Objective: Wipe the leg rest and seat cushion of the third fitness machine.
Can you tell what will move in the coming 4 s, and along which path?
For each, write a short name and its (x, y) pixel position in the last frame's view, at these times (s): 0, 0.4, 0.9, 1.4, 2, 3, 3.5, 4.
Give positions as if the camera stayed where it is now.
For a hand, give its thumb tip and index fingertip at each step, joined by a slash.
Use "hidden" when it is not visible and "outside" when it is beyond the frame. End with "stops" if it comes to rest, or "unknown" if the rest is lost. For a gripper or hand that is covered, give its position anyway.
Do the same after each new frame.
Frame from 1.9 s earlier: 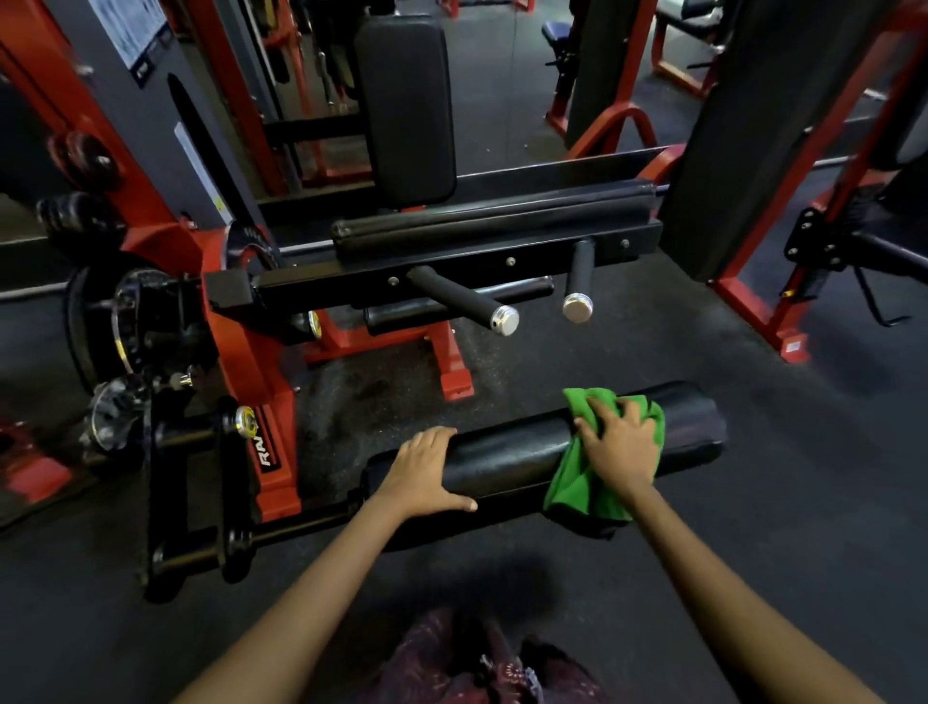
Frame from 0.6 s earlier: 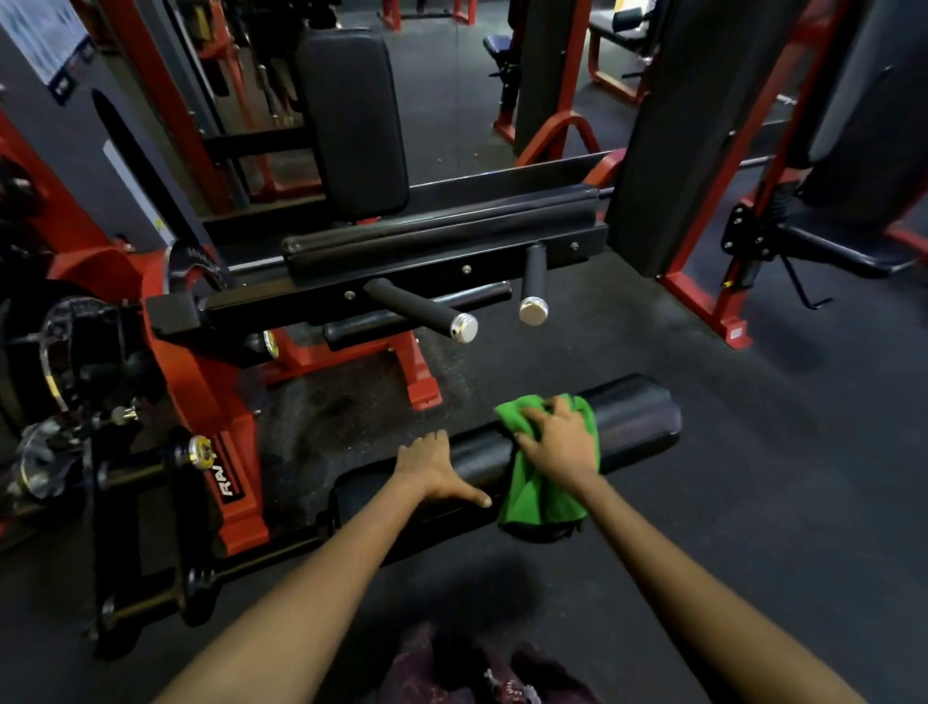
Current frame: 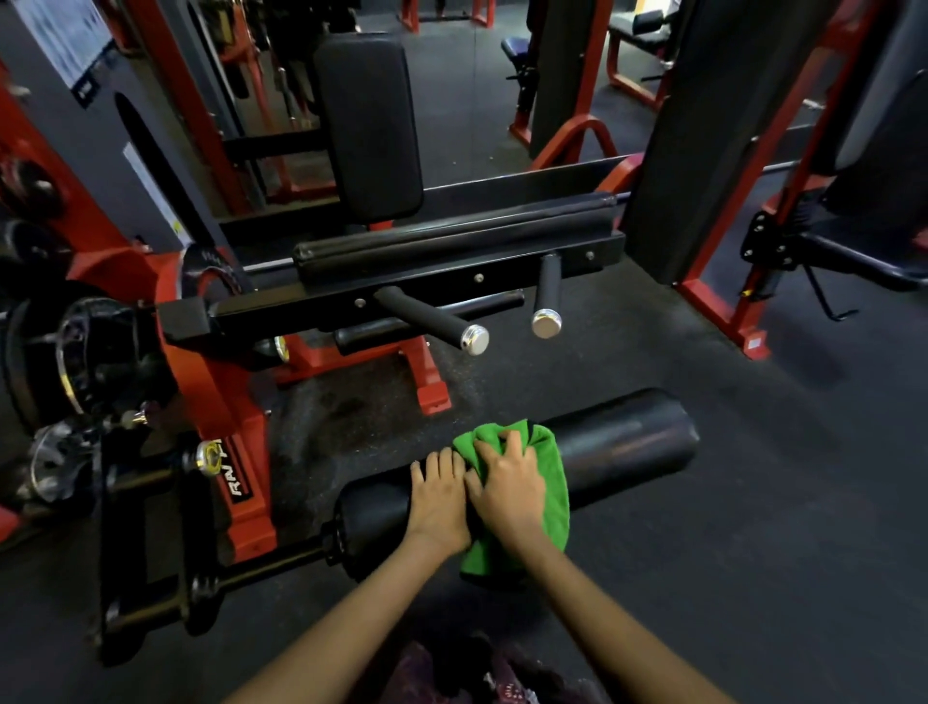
green cleaning cloth: (515, 494) (656, 449) (651, 455) (650, 436) (669, 418) (658, 418) (653, 419) (658, 428)
left hand: (469, 513)/(457, 449) (521, 501)/(471, 435) (559, 518)/(520, 424) (587, 481)/(536, 413) (612, 468)/(559, 411) (598, 462)/(541, 411) (605, 485)/(546, 411) (594, 465)/(540, 399)
right hand: (469, 465)/(478, 437) (637, 416)/(654, 396) (620, 431)/(627, 403) (599, 403)/(604, 388) (611, 389)/(619, 384) (608, 399)/(610, 389) (603, 398)/(603, 389) (610, 412)/(606, 401)

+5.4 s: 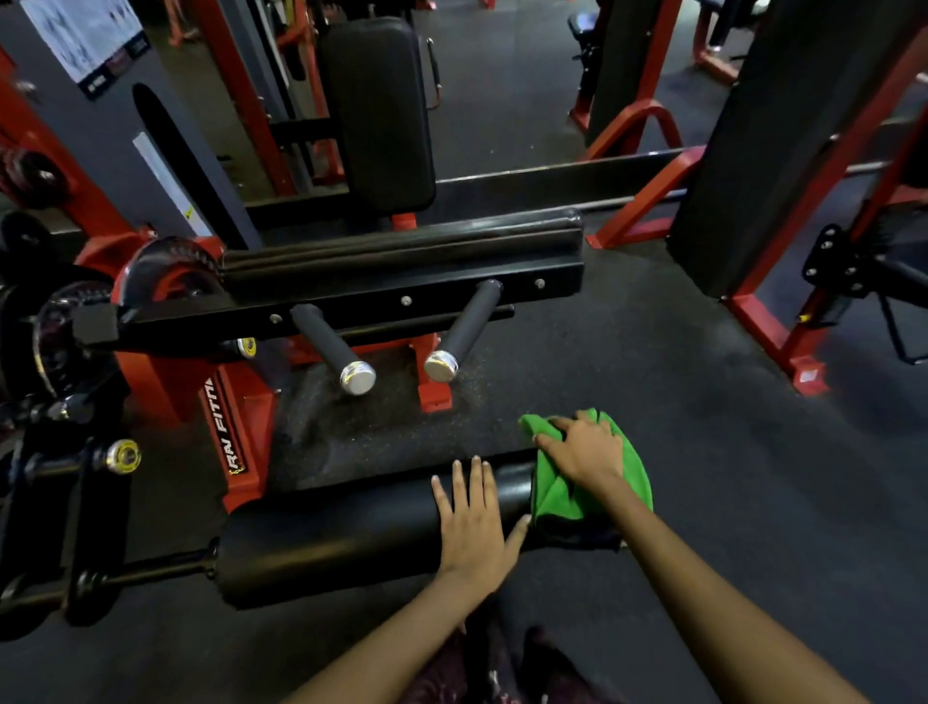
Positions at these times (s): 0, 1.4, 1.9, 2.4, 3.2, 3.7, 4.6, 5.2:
green cleaning cloth: (587, 469) (617, 523) (604, 482) (681, 404) (704, 269) (614, 197) (507, 183) (472, 219)
left hand: (527, 524)/(484, 497) (594, 458)/(568, 449) (608, 413)/(598, 437) (654, 367)/(665, 365) (682, 241)/(675, 250) (595, 175)/(600, 178) (496, 174)/(498, 167) (474, 209)/(465, 219)
right hand: (536, 436)/(551, 420) (624, 484)/(620, 463) (604, 418)/(585, 413) (709, 362)/(710, 333) (725, 239)/(727, 230) (623, 169)/(609, 165) (490, 162)/(473, 175) (443, 219)/(436, 212)

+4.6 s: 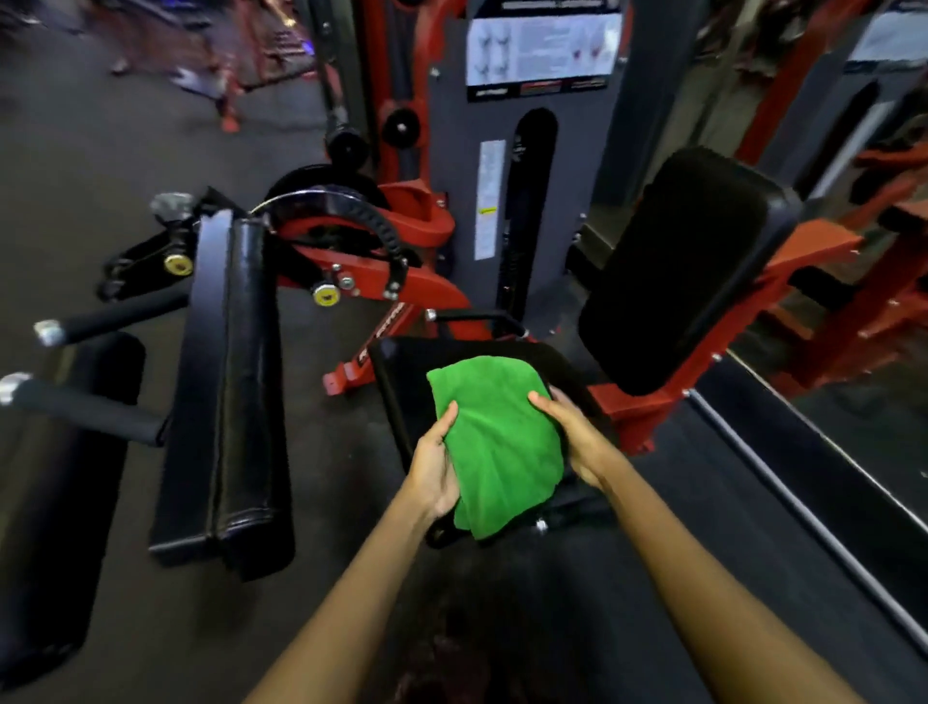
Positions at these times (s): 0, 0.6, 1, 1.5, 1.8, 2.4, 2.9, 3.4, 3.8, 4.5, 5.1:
green cleaning cloth: (497, 440) (399, 406) (298, 418) (289, 439) (277, 413) (271, 356) (272, 326) (273, 297) (273, 303) (275, 286) (267, 271)
left hand: (460, 409)/(494, 411) (378, 396)/(359, 389) (316, 432)/(249, 403) (301, 479)/(188, 504) (334, 477)/(198, 493) (325, 475)/(197, 483) (309, 413)/(218, 371) (305, 375)/(223, 330) (287, 341)/(228, 297) (299, 318)/(231, 272) (309, 291)/(228, 274)
right hand: (519, 400)/(520, 391) (393, 372)/(399, 361) (281, 387)/(283, 368) (255, 477)/(201, 452) (226, 431)/(200, 409) (216, 353)/(202, 336) (222, 314)/(209, 300) (228, 280)/(215, 266) (231, 290)/(217, 273) (241, 272)/(234, 258) (248, 241)/(250, 231)

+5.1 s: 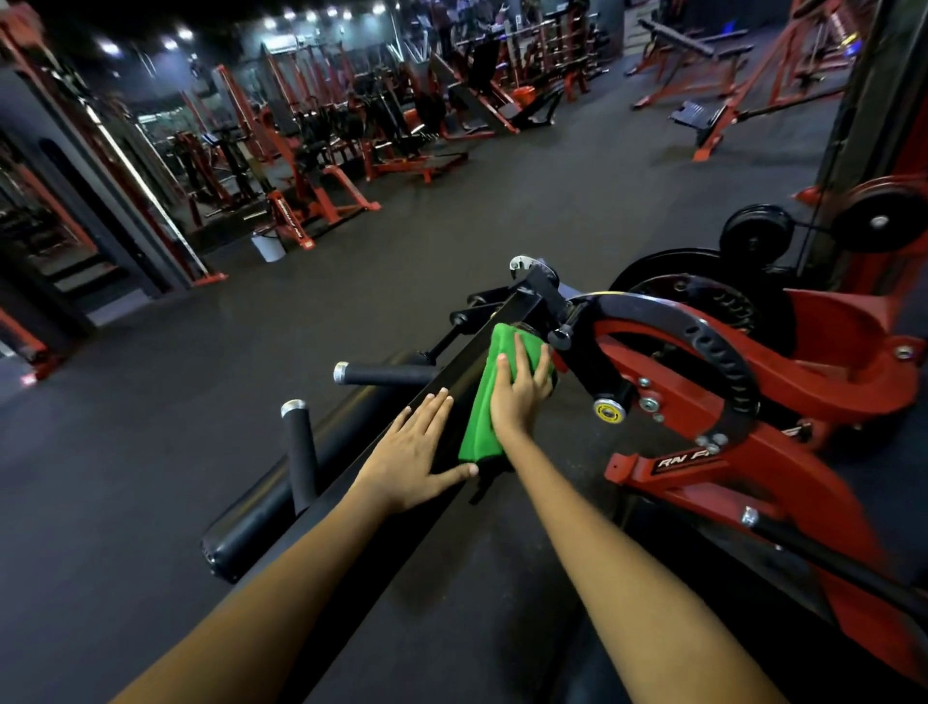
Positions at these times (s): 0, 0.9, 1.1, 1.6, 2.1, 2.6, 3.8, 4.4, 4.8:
green cleaning cloth: (506, 389) (426, 506) (392, 561) outside outside outside (331, 668) (397, 553) (403, 558)
left hand: (476, 468)/(447, 390) (334, 628)/(317, 533) outside/(294, 580) outside/(215, 647) outside/(214, 647) outside/(224, 637) (330, 674)/(336, 553) (354, 634)/(354, 529) (388, 549)/(379, 505)
right hand: (501, 355)/(517, 340) (395, 472)/(404, 443) (360, 523)/(370, 489) (263, 688)/(297, 620) (281, 675)/(312, 638) (272, 691)/(307, 648) (337, 610)/(361, 564) (422, 519)/(442, 505) (421, 514)/(438, 493)

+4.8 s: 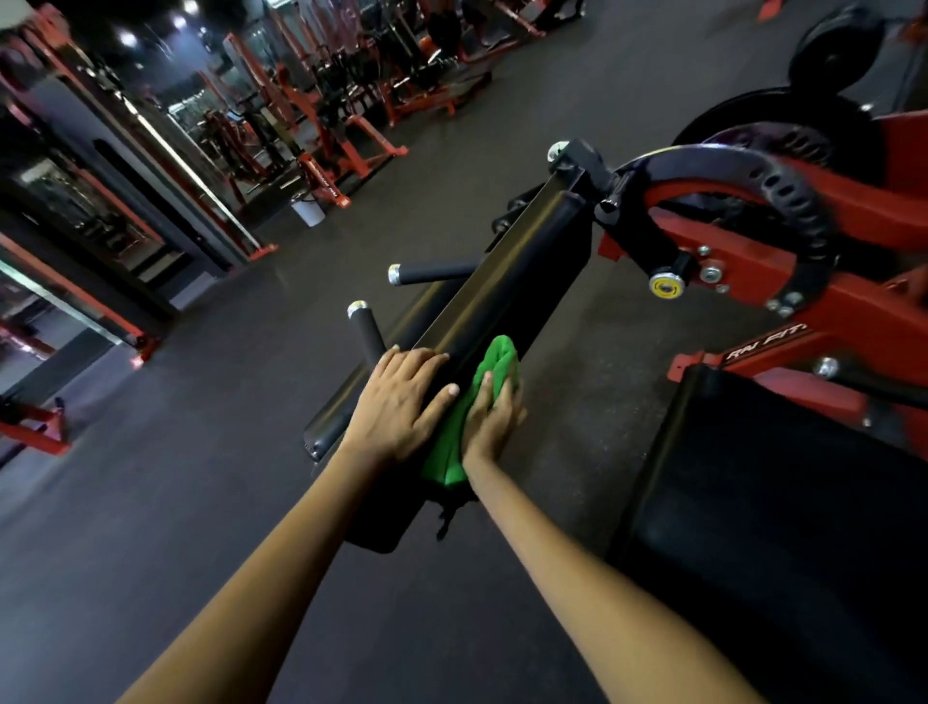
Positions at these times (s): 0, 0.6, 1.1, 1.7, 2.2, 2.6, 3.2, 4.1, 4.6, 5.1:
green cleaning cloth: (474, 414) (511, 347) (510, 356) (535, 330) (560, 293) (566, 289) (569, 267) (636, 438) (656, 579) (682, 632)
left hand: (460, 379)/(446, 361) (520, 335)/(500, 285) (509, 312)/(499, 290) (535, 247)/(536, 223) (550, 246)/(540, 223) (559, 253)/(547, 223) (556, 247)/(540, 224) (607, 435)/(611, 412) (633, 569)/(644, 571) outside/(617, 665)
right hand: (486, 371)/(499, 360) (510, 312)/(528, 301) (520, 318)/(536, 312) (543, 290)/(555, 282) (574, 254)/(580, 254) (577, 253)/(584, 252) (576, 234)/(589, 225) (644, 393)/(644, 364) (672, 564)/(670, 543) (663, 619)/(673, 541)

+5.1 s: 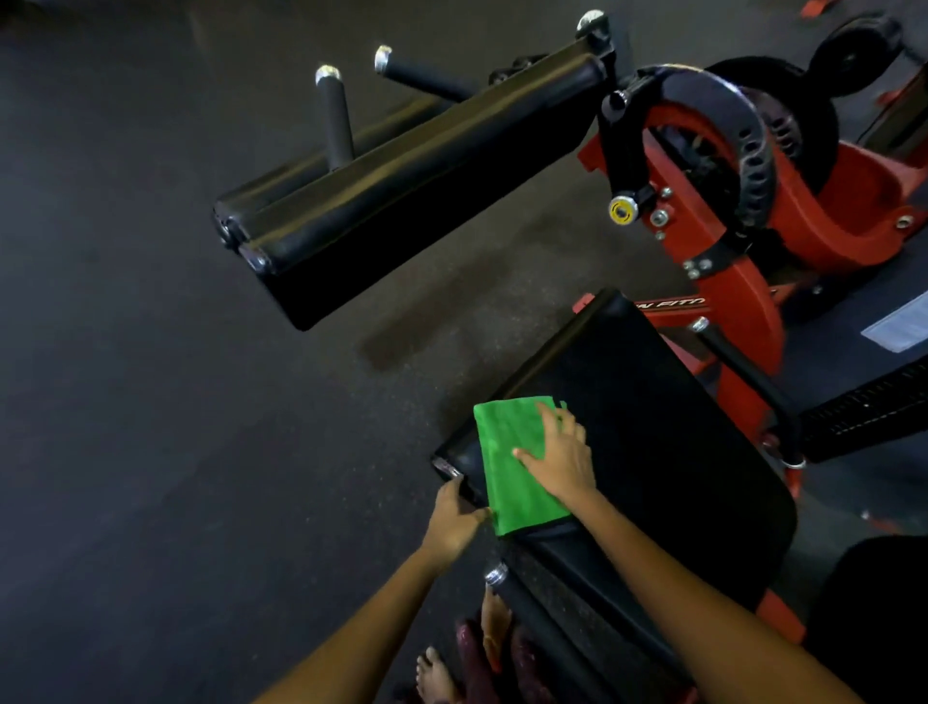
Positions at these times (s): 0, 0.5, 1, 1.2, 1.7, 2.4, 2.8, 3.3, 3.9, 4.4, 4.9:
green cleaning cloth: (522, 462) (537, 446) (548, 481) (555, 466) (558, 453) (580, 456) (565, 425) (563, 424) (595, 423) (592, 412) (583, 382)
left hand: (493, 511)/(463, 477) (498, 504)/(457, 433) (478, 427)/(466, 431) (482, 424)/(464, 416) (480, 427)/(468, 423) (487, 418)/(470, 418) (487, 419)/(470, 416) (489, 417)/(471, 419) (511, 387)/(491, 388) stops
right hand: (513, 450)/(543, 402) (492, 437)/(511, 400) (516, 493)/(510, 450) (519, 455)/(525, 417) (520, 437)/(523, 398) (537, 458)/(538, 419) (521, 421)/(526, 388) (527, 420)/(524, 389) (566, 426)/(556, 393) (564, 409)/(556, 381) (553, 375)/(548, 351)

